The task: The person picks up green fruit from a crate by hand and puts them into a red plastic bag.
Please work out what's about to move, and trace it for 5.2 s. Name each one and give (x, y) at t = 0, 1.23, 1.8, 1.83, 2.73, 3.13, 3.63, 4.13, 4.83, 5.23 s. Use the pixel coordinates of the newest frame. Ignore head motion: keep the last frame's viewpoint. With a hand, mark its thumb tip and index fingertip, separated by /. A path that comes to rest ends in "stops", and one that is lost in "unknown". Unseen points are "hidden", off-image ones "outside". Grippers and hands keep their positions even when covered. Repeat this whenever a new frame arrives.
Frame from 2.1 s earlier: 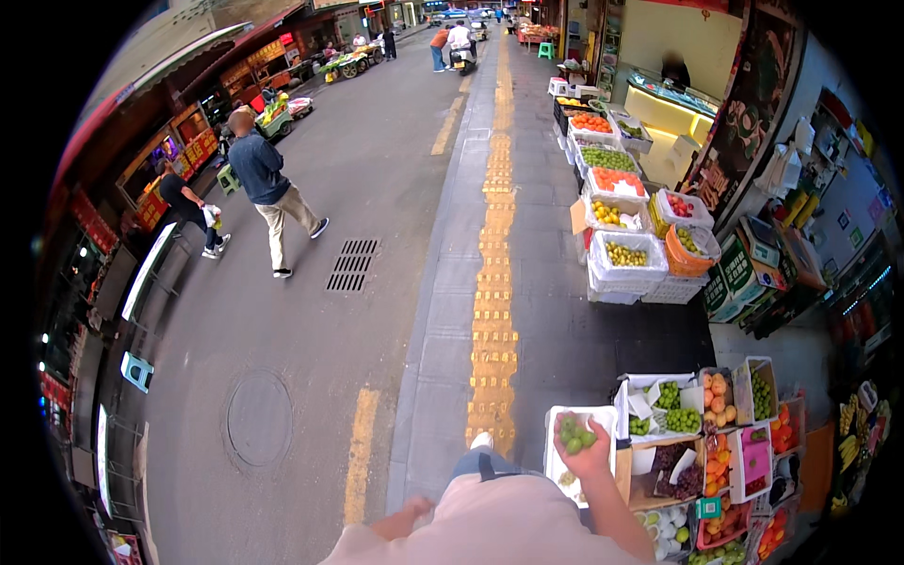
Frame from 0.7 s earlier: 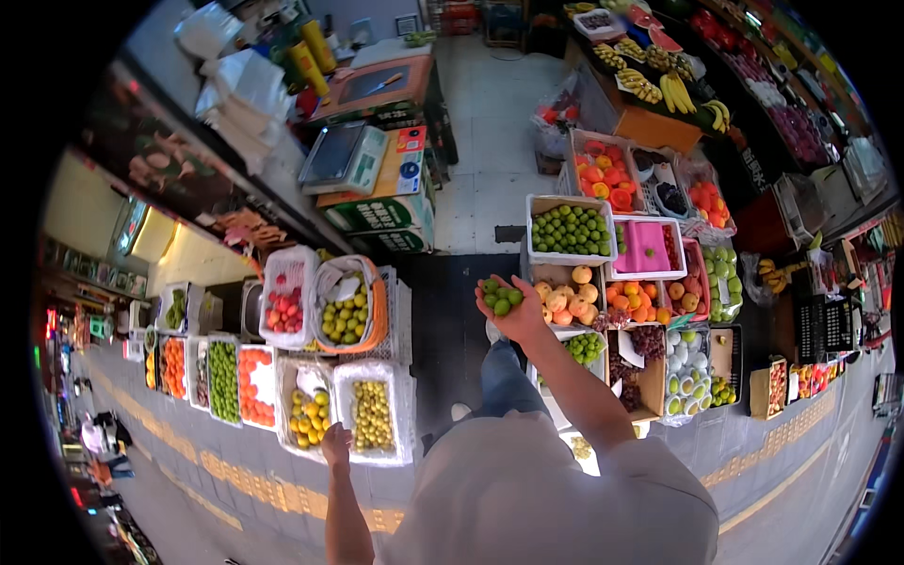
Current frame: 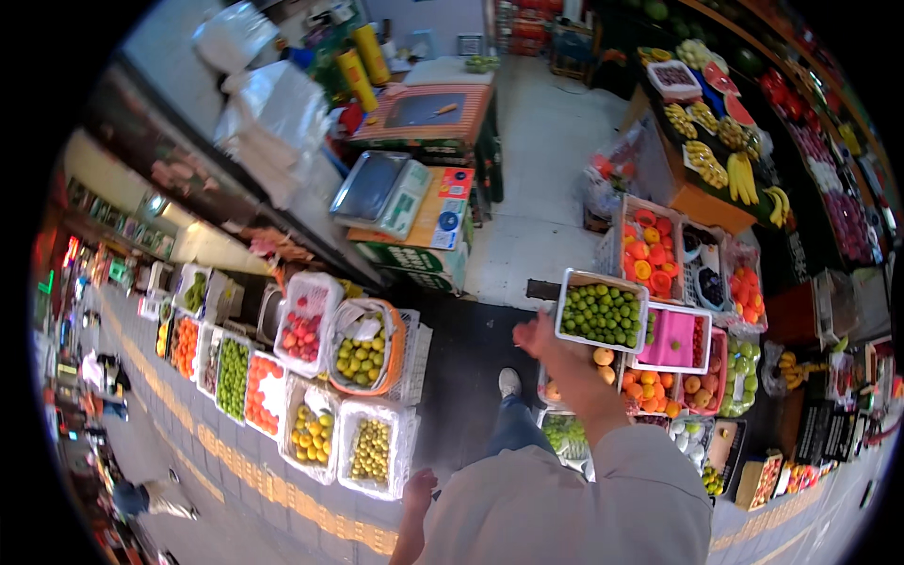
left hand: (430, 477)/(430, 473) outside outside outside outside outside (786, 539)/(783, 539) (811, 516)/(808, 517) (823, 499)/(820, 501) (840, 478)/(838, 479)
right hand: (541, 307)/(526, 318) outside outside outside outside unknown

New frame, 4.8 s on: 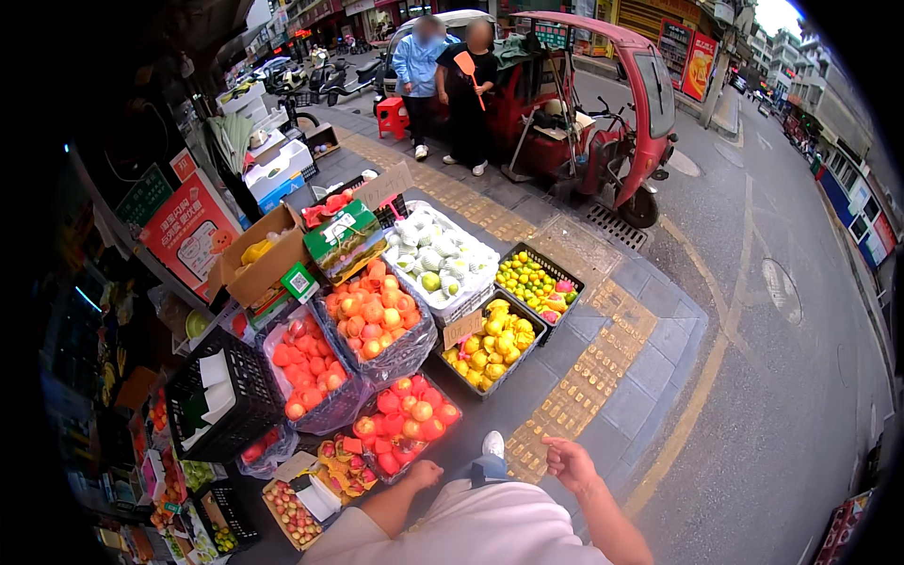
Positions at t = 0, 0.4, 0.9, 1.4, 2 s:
left hand: (441, 469)/(440, 476) (462, 388)/(462, 392) (432, 473)/(429, 476) (443, 437)/(445, 442) (433, 514)/(436, 516)
right hand: (557, 443)/(545, 440) (569, 373)/(559, 375) (555, 358)/(556, 363) (510, 351)/(516, 351) (421, 394)/(428, 393)

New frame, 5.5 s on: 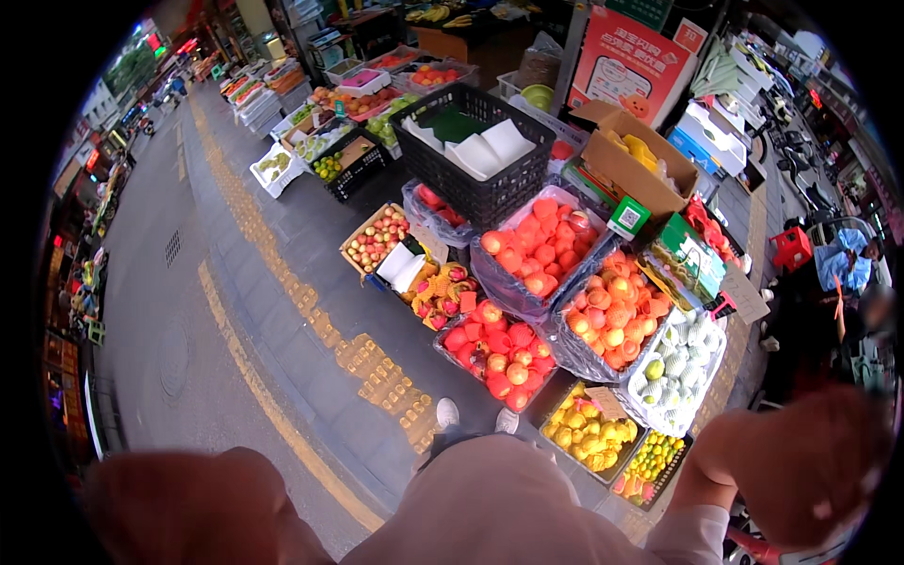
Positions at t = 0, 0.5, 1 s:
left hand: (206, 471)/(182, 418) (359, 449)/(356, 449) (313, 374)/(315, 376)
right hand: (848, 437)/(877, 394) (465, 376)/(466, 370) (530, 179)/(548, 191)

